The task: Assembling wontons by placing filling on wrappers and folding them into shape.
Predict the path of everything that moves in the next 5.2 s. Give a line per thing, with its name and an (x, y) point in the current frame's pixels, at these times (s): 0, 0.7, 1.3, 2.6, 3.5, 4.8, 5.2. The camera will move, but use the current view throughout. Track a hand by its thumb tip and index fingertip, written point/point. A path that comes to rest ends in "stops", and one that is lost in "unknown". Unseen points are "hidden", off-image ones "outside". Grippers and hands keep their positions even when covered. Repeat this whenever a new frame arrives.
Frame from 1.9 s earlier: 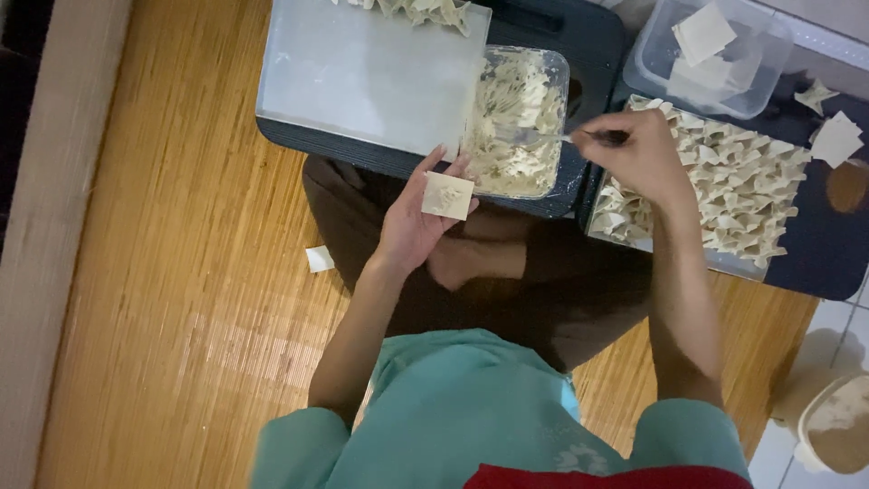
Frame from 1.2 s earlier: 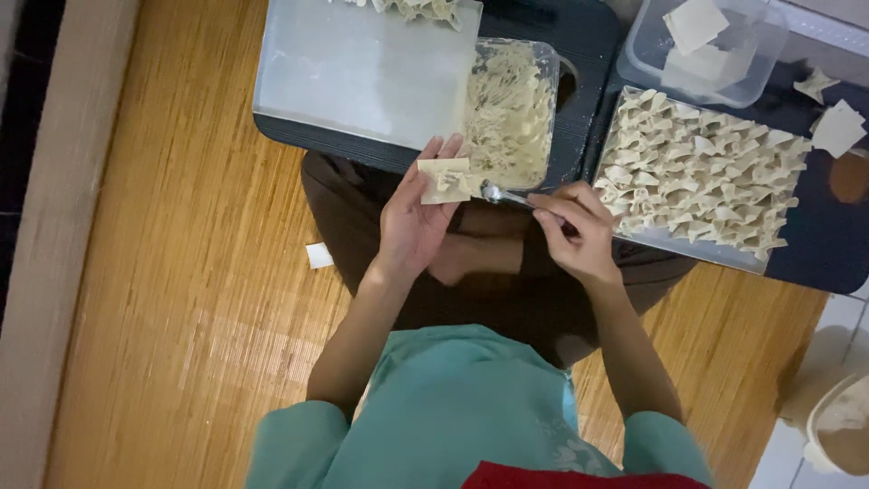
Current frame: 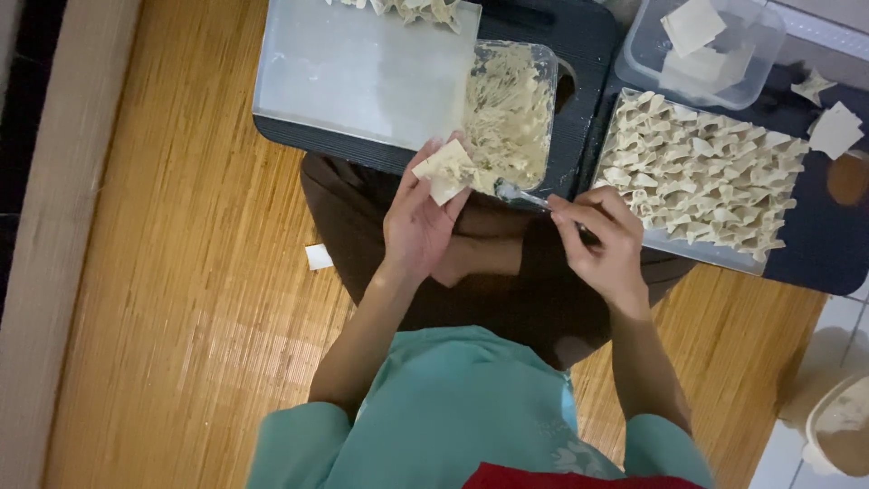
square wonton wrapper: (445, 171) (459, 171) (452, 180) (501, 199) (512, 203) stops
metal fork: (539, 201) (550, 191) (551, 164) (614, 191) stops
left hand: (423, 175)/(433, 138) (434, 178)/(437, 155) (442, 203)/(432, 160) (513, 239)/(474, 192) (496, 206)/(485, 190) (514, 219)/(503, 202) (526, 220)/(511, 204)
right hand: (556, 208)/(552, 205) (573, 197)/(566, 193) (560, 180)/(550, 164) (512, 213)/(521, 205) (521, 218)/(538, 205) (511, 213)/(537, 175) (502, 203)/(518, 176)

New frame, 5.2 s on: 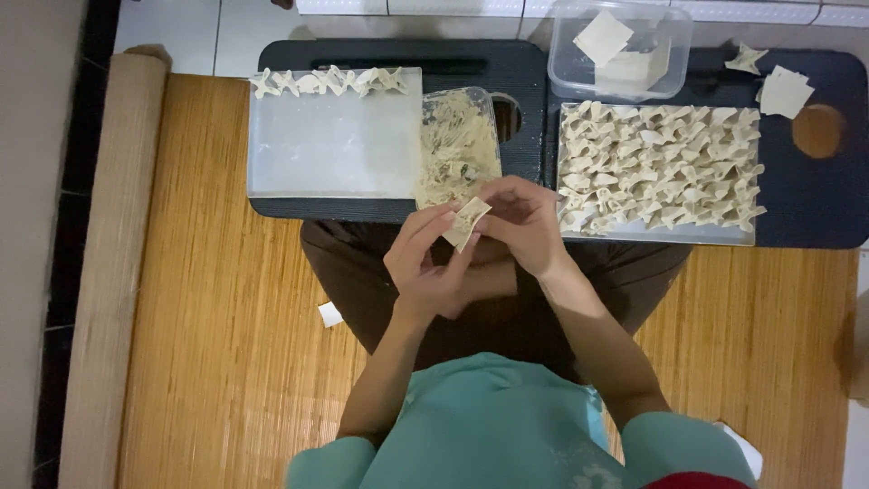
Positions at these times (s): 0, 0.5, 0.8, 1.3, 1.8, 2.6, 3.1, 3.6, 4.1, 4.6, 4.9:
square wonton wrapper: (466, 223) (470, 210) (476, 205) (490, 227) (492, 225) (496, 193) (483, 211) (483, 223) (483, 231) (481, 221) (474, 198)
left hand: (477, 229)/(455, 217) (470, 215)/(456, 200) (474, 209)/(463, 194) (481, 222)/(478, 211) (480, 225)/(483, 212) (485, 229)/(477, 197) (484, 234)/(476, 216) (486, 235)/(476, 222) (483, 233)/(480, 228) (479, 229)/(477, 219) (459, 221)/(465, 204)
right hand: (469, 224)/(479, 198) (483, 212)/(487, 196) (494, 213)/(496, 199) (484, 242)/(496, 219) (488, 241)/(501, 220) (509, 196)/(502, 184) (496, 214)/(488, 207) (495, 228)/(489, 213) (489, 235)/(488, 215) (486, 224)/(483, 209) (480, 200)/(479, 191)

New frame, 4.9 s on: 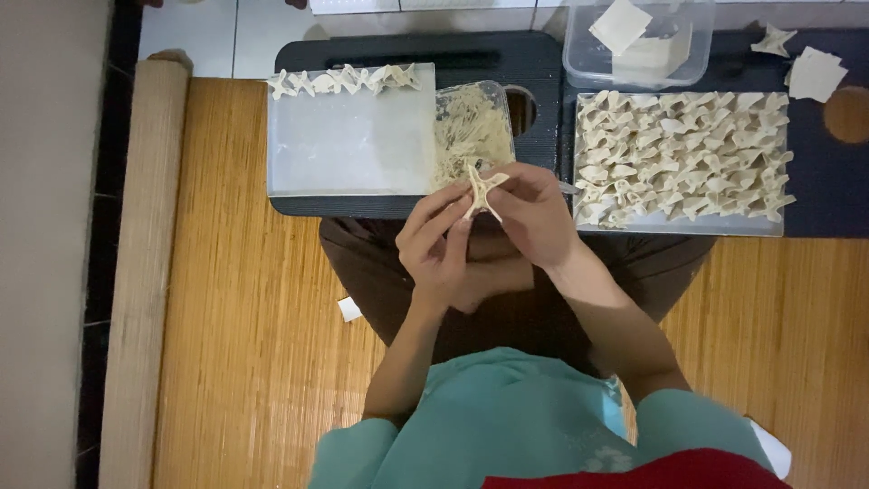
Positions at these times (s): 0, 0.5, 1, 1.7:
square wonton wrapper: (479, 193) (482, 213) (485, 218) (480, 185)
left hand: (465, 216)/(470, 198) (474, 219)/(473, 209) (480, 219)/(476, 212) (458, 222)/(448, 190)
right hand: (486, 194)/(485, 185) (484, 217)/(486, 199) (485, 218)/(485, 205) (496, 174)/(491, 171)

